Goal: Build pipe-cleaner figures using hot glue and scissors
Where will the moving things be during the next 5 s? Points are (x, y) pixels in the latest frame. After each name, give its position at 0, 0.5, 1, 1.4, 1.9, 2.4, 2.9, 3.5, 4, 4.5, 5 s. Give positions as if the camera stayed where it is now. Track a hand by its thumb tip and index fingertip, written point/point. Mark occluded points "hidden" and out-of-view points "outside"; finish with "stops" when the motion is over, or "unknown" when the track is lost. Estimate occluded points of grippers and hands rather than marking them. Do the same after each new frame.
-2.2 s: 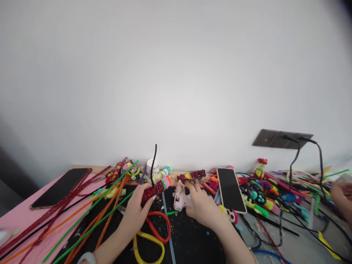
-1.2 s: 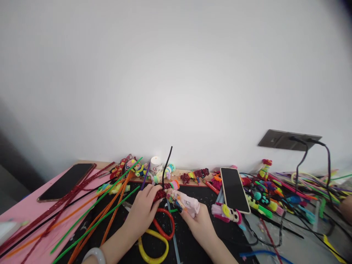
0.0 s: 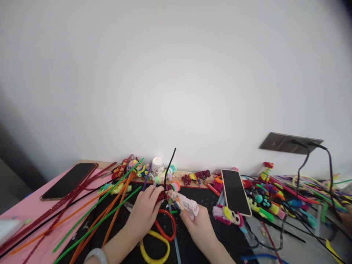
right hand: (183, 212)/(177, 201) (183, 212)/(176, 201) (184, 211)/(178, 202) (183, 211)/(178, 208) (183, 210)/(178, 201) (184, 210)/(180, 208) (184, 211)/(179, 203) (183, 212)/(178, 208) (184, 211)/(178, 201) (185, 210)/(181, 202) (183, 211)/(175, 202)

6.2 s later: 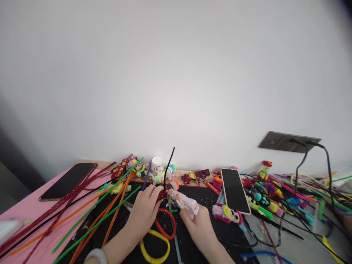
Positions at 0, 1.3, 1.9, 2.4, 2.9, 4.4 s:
dark red pipe-cleaner figure with colorful stripes and black stem: (166, 191) (166, 190) (180, 214) (173, 200) (169, 197) (169, 195)
pale pink hot glue gun: (184, 202) (194, 189) (195, 195) stops
left hand: (158, 198)/(164, 190) (158, 196)/(163, 188) (169, 217)/(179, 214) (165, 206)/(171, 198) (164, 202)/(165, 192) (164, 201)/(163, 184)
right hand: (183, 210)/(177, 201) (199, 200)/(200, 186) (191, 201)/(188, 202) (183, 215)/(178, 217) (178, 216)/(173, 217) (178, 207)/(178, 216)

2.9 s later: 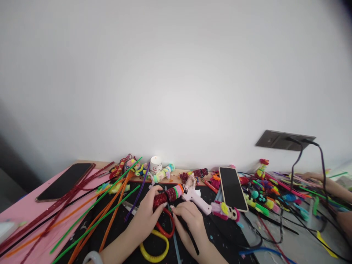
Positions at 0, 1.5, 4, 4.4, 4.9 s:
dark red pipe-cleaner figure with colorful stripes and black stem: (168, 196) (167, 194) (167, 192) (166, 191) (162, 188)
left hand: (163, 201)/(164, 191) (162, 200)/(161, 183) (164, 192)/(158, 178) (163, 194)/(157, 180) (158, 191)/(153, 179)
right hand: (177, 214)/(171, 216) (177, 206)/(176, 214) (172, 208)/(169, 216) (169, 208)/(167, 213) (172, 210)/(170, 216)

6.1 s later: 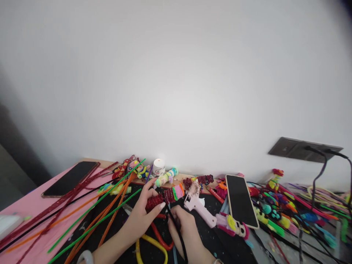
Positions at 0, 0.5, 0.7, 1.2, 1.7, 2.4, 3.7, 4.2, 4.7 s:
dark red pipe-cleaner figure with colorful stripes and black stem: (166, 197) (175, 226) (177, 231) (179, 238) (178, 239) (178, 237) stops
left hand: (162, 201)/(156, 179) (170, 230)/(172, 195) (170, 237)/(174, 199) (169, 245)/(177, 204) (169, 247)/(177, 205) (170, 242)/(175, 201) (170, 241)/(175, 207) (168, 239)/(172, 201) (169, 240)/(172, 201)
right hand: (171, 220)/(171, 224) (184, 201)/(175, 208) (181, 207)/(173, 214) (179, 212)/(182, 216) (182, 206)/(183, 212) (189, 192)/(187, 197) (180, 208)/(182, 213) (179, 209)/(181, 215) (176, 209)/(182, 209)

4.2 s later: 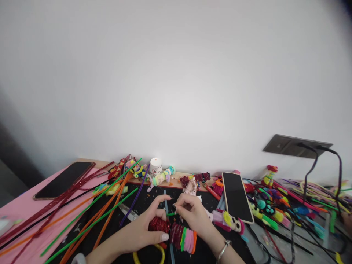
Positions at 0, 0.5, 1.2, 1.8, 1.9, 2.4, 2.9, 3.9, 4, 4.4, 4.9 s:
dark red pipe-cleaner figure with colorful stripes and black stem: (173, 232) (173, 233) (173, 234) (173, 232) (173, 232) (173, 231) (173, 231) (173, 231) (173, 231) (173, 231) (161, 195)
left hand: (165, 238)/(169, 200) (165, 239)/(168, 200) (167, 238)/(169, 197) (167, 235)/(169, 195) (167, 235)/(168, 195) (166, 234)/(168, 196) (166, 235)/(168, 196) (167, 235)/(169, 196) (167, 235)/(169, 196) (166, 236)/(168, 196) (159, 196)/(153, 178)
right hand: (175, 207)/(178, 213) (172, 207)/(179, 208) (181, 193)/(173, 191) (177, 200)/(175, 193) (177, 204)/(175, 193) (178, 207)/(175, 194) (177, 208)/(176, 193) (184, 190)/(177, 195) (183, 190)/(177, 196) (176, 206)/(172, 191) (177, 212)/(168, 202)

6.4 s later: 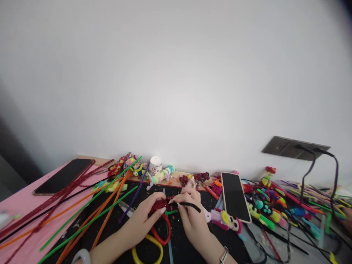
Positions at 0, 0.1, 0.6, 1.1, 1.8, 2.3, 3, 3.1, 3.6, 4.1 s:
dark red pipe-cleaner figure with colorful stripes and black stem: (167, 205) (167, 205) (171, 211) (165, 194) (162, 194) (162, 197) (163, 198) (163, 198) (162, 196) (162, 194)
pale pink hot glue gun: (193, 197) (193, 197) (193, 197) (191, 198) (193, 205) (183, 211) stops
left hand: (163, 207)/(168, 200) (163, 209)/(168, 201) (165, 216)/(173, 211) (158, 197)/(161, 191) (157, 198)/(159, 191) (158, 202)/(160, 193) (158, 202)/(161, 194) (158, 202)/(161, 194) (158, 200)/(160, 191) (157, 198)/(159, 190)
right hand: (181, 203)/(174, 202) (181, 201)/(174, 201) (181, 198)/(177, 200) (198, 207)/(196, 189) (192, 213)/(191, 214) (183, 220)/(186, 226) stops

